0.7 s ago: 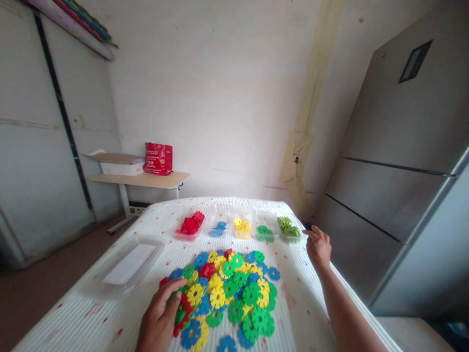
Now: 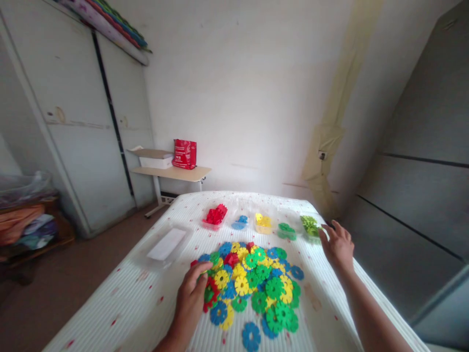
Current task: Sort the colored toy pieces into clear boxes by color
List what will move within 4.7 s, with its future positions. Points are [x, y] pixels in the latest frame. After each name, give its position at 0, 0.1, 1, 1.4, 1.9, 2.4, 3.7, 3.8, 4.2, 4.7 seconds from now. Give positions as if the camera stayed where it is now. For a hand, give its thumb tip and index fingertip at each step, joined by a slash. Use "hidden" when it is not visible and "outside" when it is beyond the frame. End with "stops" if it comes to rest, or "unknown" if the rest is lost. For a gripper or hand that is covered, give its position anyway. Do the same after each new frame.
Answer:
lime green toy piece: hidden hidden hidden hidden [258, 263] [259, 267] [315, 228] [315, 229] hidden hidden
right hand: [320, 230]/[320, 226] [309, 232]/[308, 228] [242, 281]/[243, 287] [249, 295]/[246, 275] [268, 261]/[268, 268] [266, 279]/[266, 267] [314, 228]/[318, 225] [311, 228]/[317, 227] [335, 224]/[335, 232] [302, 251]/[301, 260]

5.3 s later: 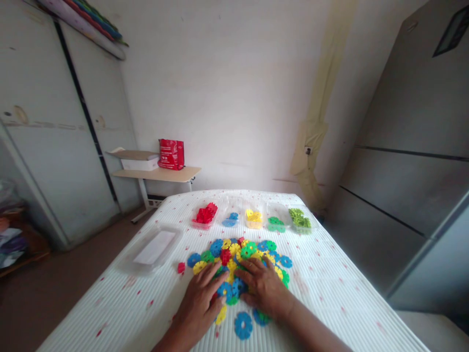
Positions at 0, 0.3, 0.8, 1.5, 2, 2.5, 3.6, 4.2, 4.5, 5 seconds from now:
lime green square frame piece: hidden hidden [256, 266] [254, 265] [290, 245] [304, 256] [303, 222] [304, 223] [304, 223] hidden
left hand: [218, 295]/[229, 274] [223, 308]/[239, 291] [239, 324]/[250, 311] [232, 305]/[237, 288] [232, 303]/[236, 288] [231, 301]/[235, 287] [231, 302]/[234, 286] [214, 284]/[221, 275] [203, 281]/[212, 270] [198, 286]/[215, 276]
right hand: [242, 301]/[234, 273] [268, 278]/[260, 268] [277, 264]/[267, 261] [262, 266]/[256, 268] [297, 240]/[296, 247] [320, 259]/[313, 254] [300, 219]/[307, 221] [301, 246]/[305, 253] [265, 252]/[262, 249] [240, 274]/[235, 272]

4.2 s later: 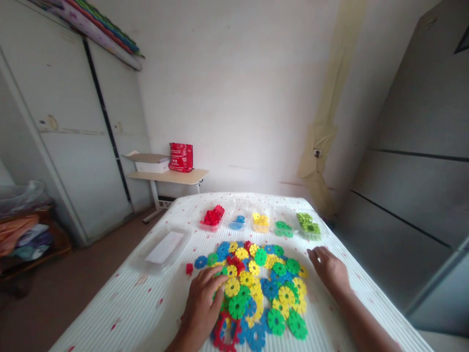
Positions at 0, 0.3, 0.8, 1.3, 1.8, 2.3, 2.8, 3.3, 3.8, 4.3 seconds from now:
large red gear ring: [228, 331] [228, 331] [228, 331] [229, 338] [224, 307] [225, 314] stops
left hand: [220, 286]/[228, 278] [210, 283]/[218, 272] [205, 288]/[221, 279] [240, 332]/[247, 293] [221, 286]/[231, 275] [217, 281]/[226, 267] [217, 276]/[217, 259] [222, 273]/[229, 270] [245, 248]/[249, 244] [248, 245]/[254, 240]
right hand: [310, 252]/[313, 260] [272, 257]/[268, 254] [246, 278]/[241, 276] [277, 273]/[271, 270] [258, 296]/[255, 281] [244, 264]/[244, 246] [258, 295]/[251, 283] [282, 261]/[280, 266] [307, 254]/[306, 259] [307, 255]/[304, 257]

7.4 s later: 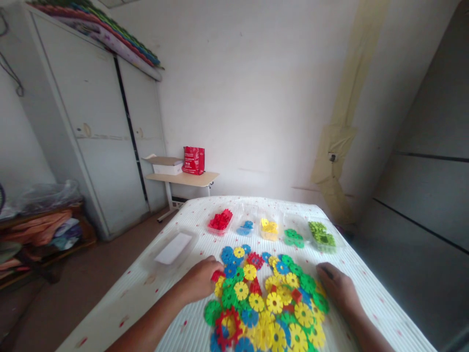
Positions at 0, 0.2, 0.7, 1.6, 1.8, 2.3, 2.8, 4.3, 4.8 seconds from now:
small red block: [217, 276] [218, 274] [220, 217] hidden hidden hidden hidden hidden hidden
blue flower discs: [282, 267] [282, 267] [282, 266] [282, 265] [286, 267] [260, 263] [229, 269] [247, 220] [247, 220]
left hand: [211, 282]/[225, 276] [213, 280]/[222, 280] [219, 218]/[221, 209] [213, 264]/[221, 262] [212, 265]/[221, 262] [210, 264]/[219, 260] [210, 263]/[218, 259] [213, 265]/[221, 265] [212, 265]/[220, 264]
right hand: [318, 269]/[316, 272] [319, 270]/[317, 272] [319, 269]/[317, 271] [282, 269]/[280, 260] [286, 273]/[284, 265] [266, 263]/[261, 261] [235, 273]/[229, 267] [285, 264]/[280, 263] [258, 271]/[255, 263]

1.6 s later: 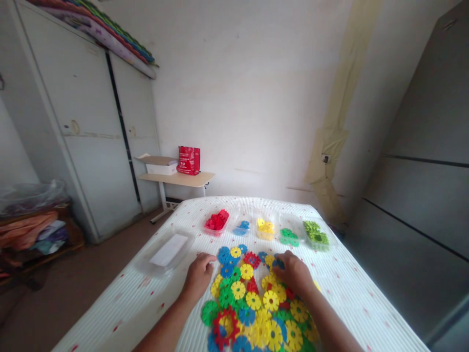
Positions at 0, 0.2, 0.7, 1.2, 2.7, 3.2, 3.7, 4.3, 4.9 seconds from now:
blue flower discs: [278, 264] [282, 265] [257, 263] [227, 269] [244, 220] [244, 220] [244, 220] hidden hidden
small red gear piece: [251, 260] [251, 260] [251, 260] [251, 260] [251, 260] [251, 260] [253, 255] [237, 270] [214, 218]
left hand: [209, 265]/[217, 262] [209, 266]/[217, 263] [206, 265]/[216, 261] [206, 264]/[214, 259] [210, 265]/[218, 265] [209, 266]/[217, 265] [210, 266]/[219, 263] [230, 275]/[228, 275] [211, 220]/[213, 220]
right hand: [278, 267]/[276, 259] [282, 271]/[280, 264] [262, 262]/[257, 260] [232, 273]/[226, 267] [281, 263]/[275, 262] [254, 270]/[251, 263] [258, 256]/[256, 264] [240, 264]/[240, 265] [270, 261]/[268, 269]

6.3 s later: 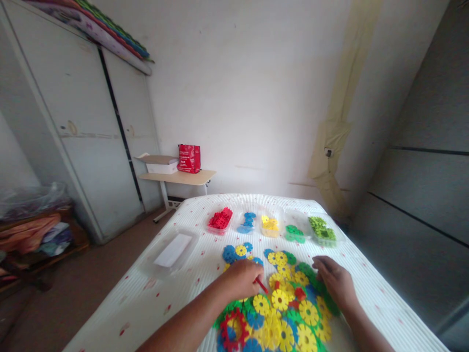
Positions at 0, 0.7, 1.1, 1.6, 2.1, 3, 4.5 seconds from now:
red stick piece: [262, 286] [220, 217] hidden hidden hidden hidden hidden
small red stick piece: [276, 286] [276, 286] [276, 286] [276, 286] [276, 286] [261, 284] [229, 266]
left hand: [255, 285]/[261, 287] [219, 217]/[223, 217] [228, 252]/[233, 251] [225, 278]/[231, 280] [226, 278]/[232, 280] [227, 277]/[233, 278] [235, 273]/[235, 267]
right hand: [315, 259]/[313, 262] [314, 260]/[311, 263] [303, 274]/[299, 277] [307, 281]/[297, 276] [294, 297]/[287, 292] [272, 282]/[266, 278] [240, 271]/[240, 276]

